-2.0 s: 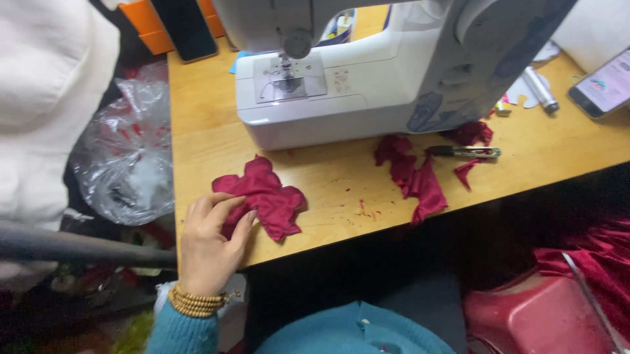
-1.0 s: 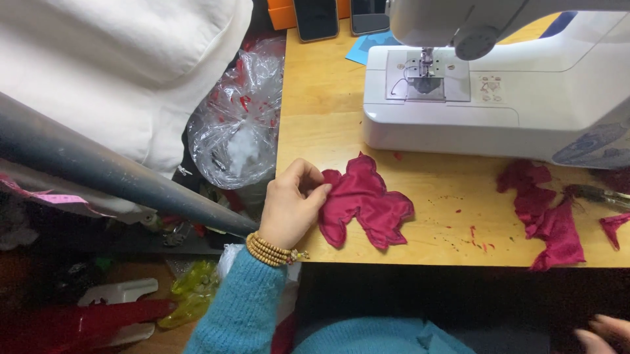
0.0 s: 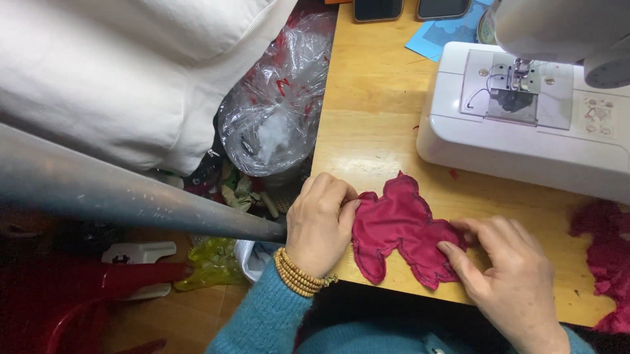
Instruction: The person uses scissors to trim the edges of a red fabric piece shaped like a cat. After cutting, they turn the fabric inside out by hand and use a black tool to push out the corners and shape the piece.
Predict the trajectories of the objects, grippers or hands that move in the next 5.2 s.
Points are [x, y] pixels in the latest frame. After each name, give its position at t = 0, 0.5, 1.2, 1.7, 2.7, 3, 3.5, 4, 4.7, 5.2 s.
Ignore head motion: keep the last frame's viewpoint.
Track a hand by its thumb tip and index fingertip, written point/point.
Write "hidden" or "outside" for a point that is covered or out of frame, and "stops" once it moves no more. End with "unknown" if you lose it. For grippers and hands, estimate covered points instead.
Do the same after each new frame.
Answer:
red cat-shaped fabric piece: [404, 228] [406, 226] [424, 232] [425, 232] [435, 237] [436, 237] [448, 236] [451, 235] [469, 236] [478, 243]
left hand: [353, 199]/[348, 204] [366, 201]/[365, 204] [444, 257]/[428, 257] [430, 245]/[416, 250] [445, 265]/[458, 244] [446, 262]/[465, 255] [455, 264]/[443, 252] [458, 264]/[446, 261] [466, 263]/[455, 266] [474, 260]/[465, 249]
right hand: [443, 245]/[454, 226] [455, 243]/[460, 241] [450, 260]/[448, 234] [451, 254]/[454, 235] [448, 256]/[463, 239] [452, 258]/[466, 241] [466, 256]/[482, 249] [457, 255]/[478, 243] [460, 252]/[482, 244] [477, 253]/[485, 234]

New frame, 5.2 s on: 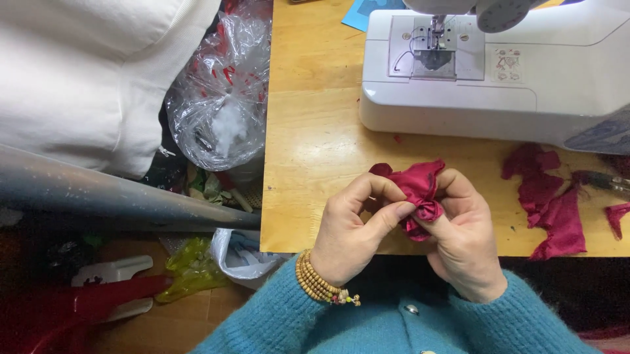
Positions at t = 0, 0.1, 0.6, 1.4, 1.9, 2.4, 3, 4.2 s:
red cat-shaped fabric piece: [416, 194] [417, 194] [413, 194] [417, 193] [417, 199] [430, 203] [426, 199] [427, 208]
left hand: [411, 207]/[402, 199] [411, 208]/[402, 205] [417, 224]/[405, 230] [418, 220]/[409, 226] [402, 206]/[393, 207] [436, 232]/[426, 229] [421, 220]/[418, 220] [418, 220]/[407, 210]
right hand: [417, 203]/[423, 185] [418, 204]/[424, 188] [416, 204]/[434, 203] [412, 204]/[423, 193] [406, 204]/[415, 191] [402, 219]/[422, 205] [409, 212]/[434, 210] [405, 213]/[424, 205]

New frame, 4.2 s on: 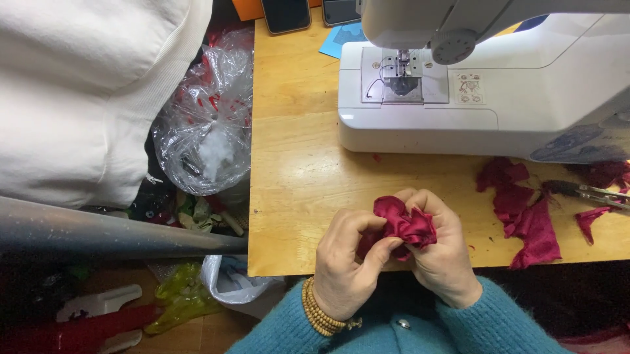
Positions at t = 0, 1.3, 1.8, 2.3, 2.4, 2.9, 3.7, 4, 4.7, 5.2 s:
red cat-shaped fabric piece: [406, 225] [426, 235] [426, 234] [428, 228] [427, 231] [432, 234] [427, 241] stops
left hand: [397, 238]/[386, 229] [406, 246]/[403, 240] [404, 232]/[400, 227] [417, 249]/[412, 246] [414, 244]/[402, 229] [412, 239]/[409, 243] [401, 230]/[394, 229] [405, 233]/[398, 233] [407, 239]/[397, 226] [401, 231]/[389, 218]
right hand: [386, 230]/[404, 221] [405, 226]/[417, 210] [411, 228]/[429, 221] [415, 220]/[428, 211] [412, 225]/[430, 217] [408, 228]/[424, 210] [410, 229]/[423, 219] [407, 231]/[417, 217] [408, 231]/[420, 223] [408, 231]/[423, 219]

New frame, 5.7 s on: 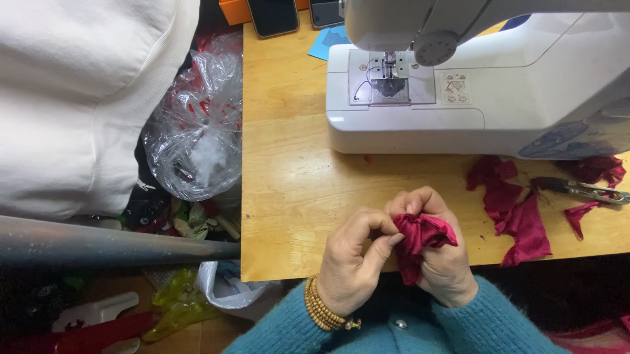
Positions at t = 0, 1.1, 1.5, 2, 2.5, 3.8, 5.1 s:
red cat-shaped fabric piece: [417, 239] [397, 247] [403, 231] [404, 238] [396, 239] [384, 252] [381, 246]
left hand: [397, 234]/[392, 236] [376, 238]/[368, 238] [381, 223]/[377, 220] [366, 221]/[367, 216] [370, 232]/[370, 233] [365, 216]/[364, 223] [362, 221]/[376, 197]
right hand: [402, 226]/[415, 217] [376, 235]/[389, 232] [386, 242]/[385, 211] [372, 242]/[392, 221] [366, 247]/[383, 223] [372, 248]/[376, 228] [384, 225]/[388, 218]

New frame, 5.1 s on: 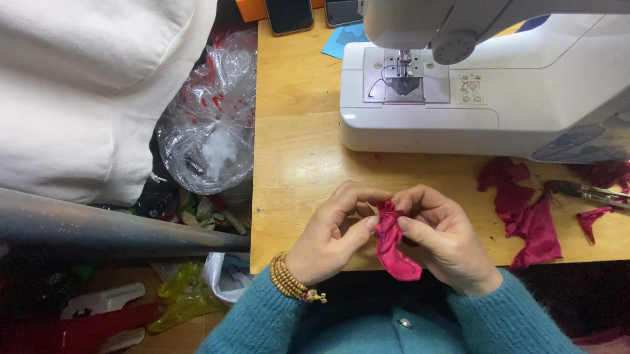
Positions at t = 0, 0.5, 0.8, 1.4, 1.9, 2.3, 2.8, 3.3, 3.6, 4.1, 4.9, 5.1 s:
red cat-shaped fabric piece: [392, 243] [389, 251] [388, 244] [392, 234] [380, 236] [392, 227] [384, 241] [380, 234] [380, 238] [391, 235] [389, 227] [386, 232]
left hand: [374, 217]/[389, 195] [380, 225]/[375, 226] [375, 221]/[368, 221] [380, 229]/[369, 229] [372, 211]/[359, 220] [375, 219]/[376, 208] [366, 215]/[374, 221] [375, 222]/[377, 219] [373, 221]/[375, 222] [378, 233]/[385, 218] [368, 209]/[375, 214] [381, 228]/[379, 205]
right hand: [395, 222]/[399, 216] [385, 241]/[395, 232] [394, 248]/[407, 246] [397, 222]/[392, 217] [382, 248]/[396, 248] [399, 224]/[401, 212] [389, 245]/[386, 241] [385, 243]/[378, 231] [390, 246]/[390, 244] [401, 224]/[393, 215] [400, 234]/[412, 228] [401, 227]/[402, 213]

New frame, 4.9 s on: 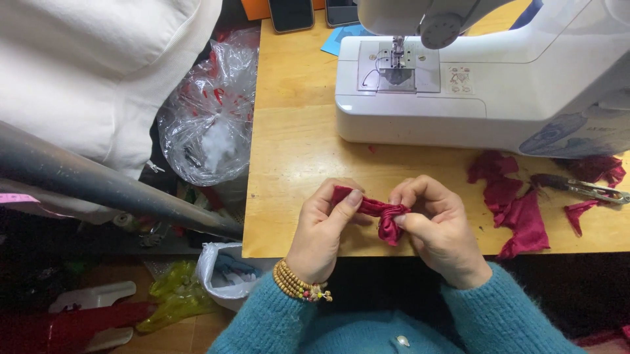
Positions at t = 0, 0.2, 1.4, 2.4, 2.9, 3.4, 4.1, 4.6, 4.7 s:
red cat-shaped fabric piece: [379, 211] [376, 216] [360, 218] [381, 220] [378, 205] [381, 204] [380, 225] [375, 224] [372, 225]
left hand: [359, 192]/[366, 197] [371, 211]/[369, 190] [360, 207]/[360, 194] [365, 206]/[369, 208] [384, 233]/[375, 210] [304, 204]/[304, 212] [374, 210]/[370, 215] [366, 206]/[363, 214] [366, 204]/[362, 210]
right hand: [390, 220]/[402, 214] [391, 212]/[392, 199] [366, 239]/[373, 229] [394, 233]/[402, 225] [393, 223]/[407, 221] [397, 220]/[410, 215] [388, 224]/[395, 218] [378, 232]/[379, 209] [378, 233]/[377, 211]

